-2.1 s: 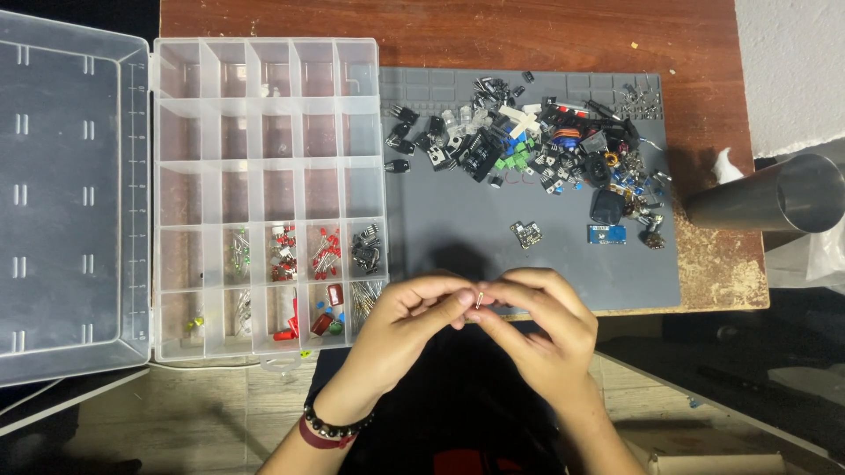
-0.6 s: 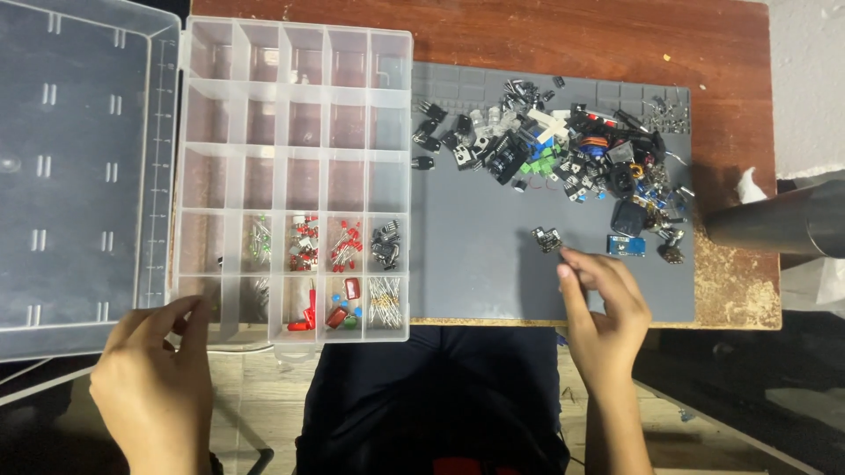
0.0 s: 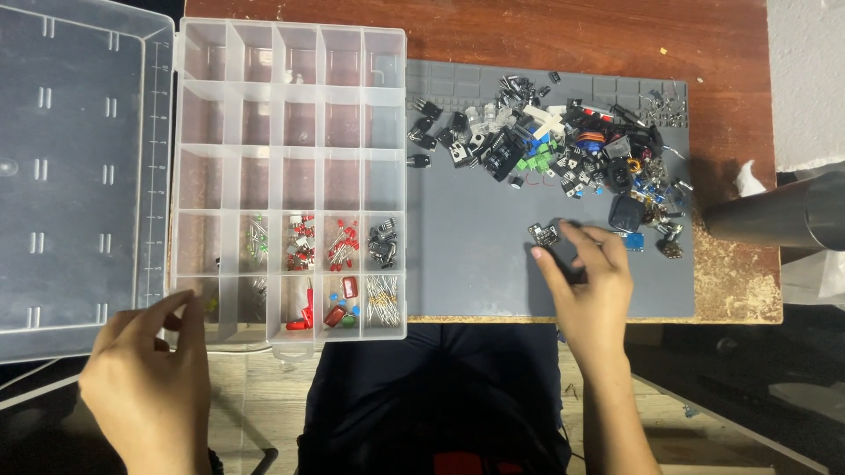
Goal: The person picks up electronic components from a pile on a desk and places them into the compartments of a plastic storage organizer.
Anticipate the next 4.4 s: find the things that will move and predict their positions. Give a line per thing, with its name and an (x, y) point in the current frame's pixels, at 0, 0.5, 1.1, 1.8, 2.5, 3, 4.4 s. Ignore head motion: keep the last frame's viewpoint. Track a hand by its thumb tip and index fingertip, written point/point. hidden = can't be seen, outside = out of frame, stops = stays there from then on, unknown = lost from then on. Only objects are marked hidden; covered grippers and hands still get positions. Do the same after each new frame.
small black circuit board: (544, 234) (557, 229) (527, 257) (490, 267) (501, 261) (501, 262) (506, 255)
left hand: (194, 298)/(186, 291) (324, 280)/(330, 276) (499, 290)/(529, 267) (482, 258)/(487, 245) (490, 263)/(494, 251) (494, 266)/(497, 243) (491, 272)/(493, 243)
right hand: (541, 252)/(560, 222) (563, 242)/(560, 228) (539, 264)/(527, 284) (485, 278)/(496, 254) (507, 264)/(503, 252) (502, 269)/(509, 261) (494, 263)/(510, 238)

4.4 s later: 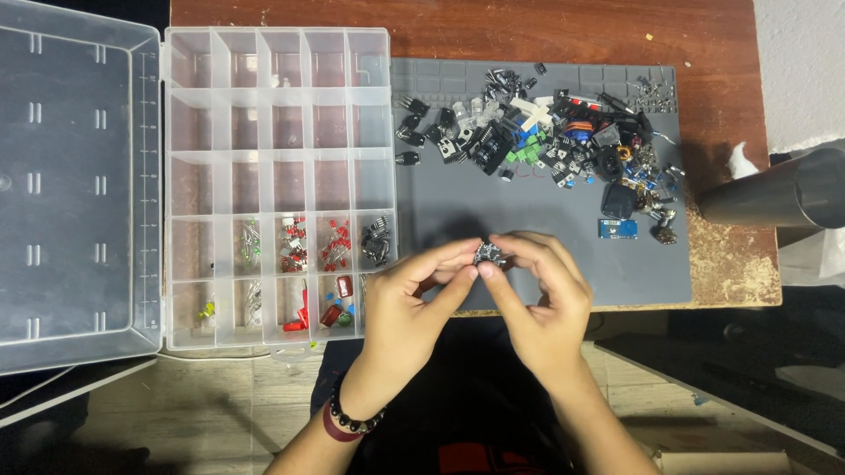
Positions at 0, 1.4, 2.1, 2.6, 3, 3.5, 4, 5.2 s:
small black circuit board: (488, 253) (480, 262) (476, 268) (477, 272) (364, 183) (373, 181) stops
blue circuit board: (618, 228) (618, 228) (618, 228) (618, 228) (618, 228) (618, 228) (619, 227) (496, 253)
left hand: (476, 270)/(476, 241) (457, 260)/(472, 248) (468, 272)/(463, 255) (473, 279)/(478, 265) (359, 182)/(362, 166) (356, 185)/(365, 167) (447, 228)/(447, 219) (486, 264)/(499, 246)
right hand: (479, 262)/(494, 236) (480, 277)/(493, 252) (491, 267)/(487, 251) (478, 280)/(484, 268) (495, 271)/(498, 263) (503, 270)/(507, 262) (597, 226)/(625, 218) (513, 242)/(504, 239)

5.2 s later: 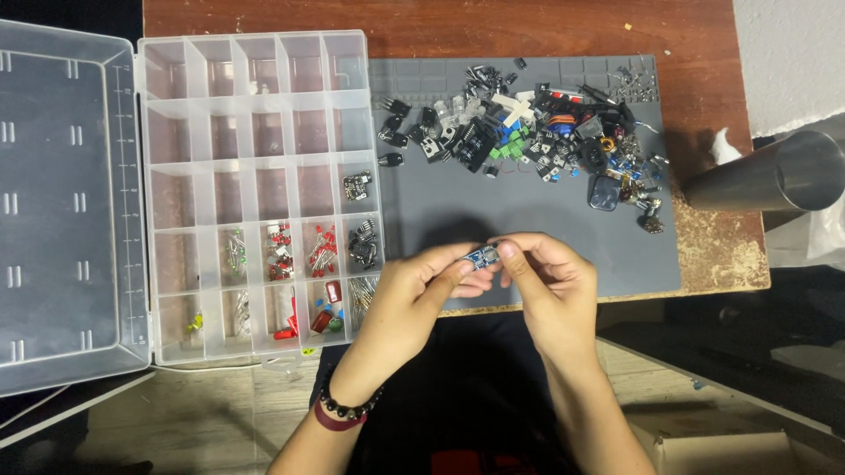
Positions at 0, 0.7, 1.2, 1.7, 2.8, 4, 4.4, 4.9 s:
blue circuit board: (482, 256) (471, 260) (484, 253) (482, 255) (477, 243) (468, 249) (475, 250) (498, 263)
left hand: (474, 266)/(487, 247) (489, 257)/(486, 260) (466, 258)/(481, 243) (470, 260)/(480, 239) (485, 251)/(485, 225) (462, 253)/(477, 222) (509, 282)/(477, 233) (510, 302)/(499, 232)
right hand: (501, 242)/(492, 240) (486, 270)/(499, 257) (490, 264)/(501, 237) (493, 256)/(491, 247) (492, 257)/(500, 241) (481, 258)/(479, 229) (483, 262)/(477, 233) (499, 251)/(513, 243)

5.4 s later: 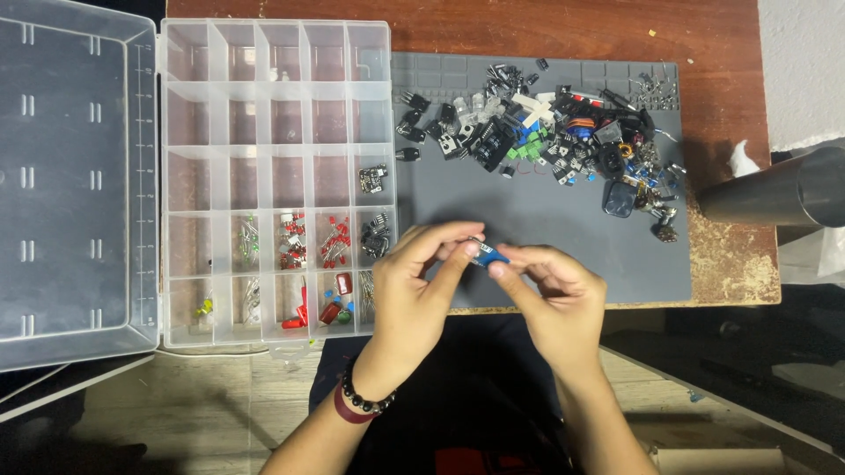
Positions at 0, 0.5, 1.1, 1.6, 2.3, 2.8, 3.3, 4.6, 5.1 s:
blue circuit board: (487, 253) (491, 252) (502, 267) (506, 269) (512, 272) (379, 180) (375, 174) (359, 176) (359, 176)
left hand: (476, 245)/(481, 228) (484, 252)/(475, 229) (509, 282)/(514, 243) (499, 273)/(513, 256) (514, 290)/(508, 251) (371, 179)/(371, 177) (360, 178)/(359, 185) (194, 265)/(183, 259) (179, 256)/(189, 236)
right hand: (489, 270)/(502, 251) (489, 267)/(500, 244) (517, 254)/(500, 262) (510, 263)/(491, 275) (502, 281)/(495, 303) (499, 278)/(490, 303) (502, 281)/(496, 303) (567, 271)/(563, 297) (567, 267)/(563, 294)

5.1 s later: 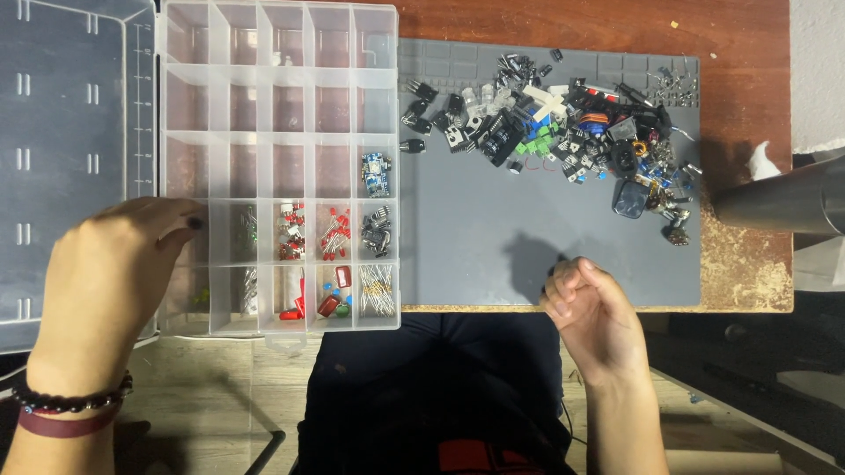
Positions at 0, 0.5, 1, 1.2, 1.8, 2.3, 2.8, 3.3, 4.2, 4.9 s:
large black cylindrical capacitor: hidden hidden hidden hidden hidden hidden (478, 146) (499, 198) (501, 206) (515, 197)
left hand: (188, 237)/(198, 217) (285, 243)/(276, 224) (521, 236)/(529, 228) (496, 216)/(498, 209) (488, 210)/(492, 199) (489, 213)/(494, 200) (481, 209)/(483, 184) (482, 210)/(486, 167) (495, 225)/(498, 181) (501, 221)/(515, 181)
right hand: (582, 263)/(576, 291) (612, 245)/(595, 257) (540, 207)/(533, 212) (525, 211)/(521, 217) (488, 144)/(498, 112) (487, 154)/(486, 125) (475, 156)/(476, 134) (504, 200)/(508, 186) (499, 210)/(509, 179) (505, 207)/(511, 180)

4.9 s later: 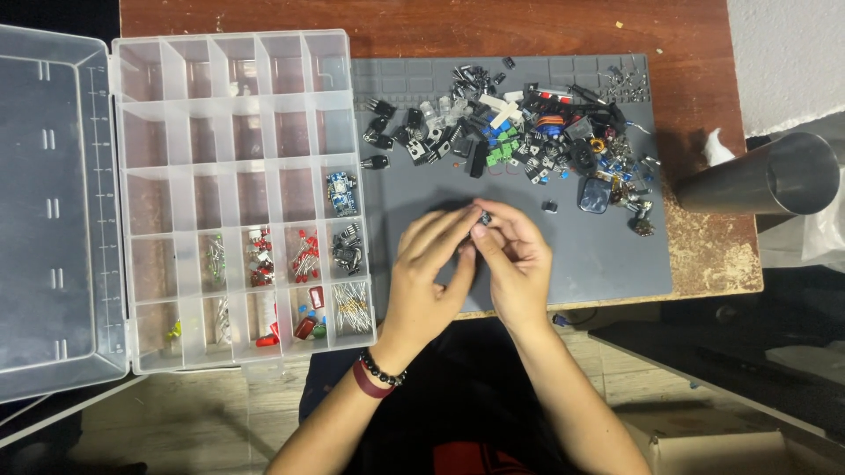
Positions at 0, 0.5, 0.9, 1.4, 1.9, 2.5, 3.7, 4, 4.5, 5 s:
large black cylindrical capacitor: (483, 219) (466, 231) (468, 225) (476, 225) (454, 245) (465, 235) (476, 230) (476, 263) (99, 288) (139, 268)
left hand: (470, 245)/(478, 207) (461, 238)/(458, 217) (460, 237)/(455, 206) (471, 248)/(471, 208) (435, 231)/(444, 234) (464, 244)/(449, 224) (462, 248)/(469, 216) (467, 291)/(471, 261) (105, 307)/(95, 294) (133, 281)/(140, 271)
right hand: (476, 228)/(479, 202) (471, 238)/(471, 209) (474, 234)/(479, 217) (476, 236)/(496, 197) (447, 266)/(467, 227) (481, 238)/(481, 218) (472, 242)/(482, 223) (501, 237)/(494, 238) (559, 229)/(564, 211) (556, 232)/(559, 216)

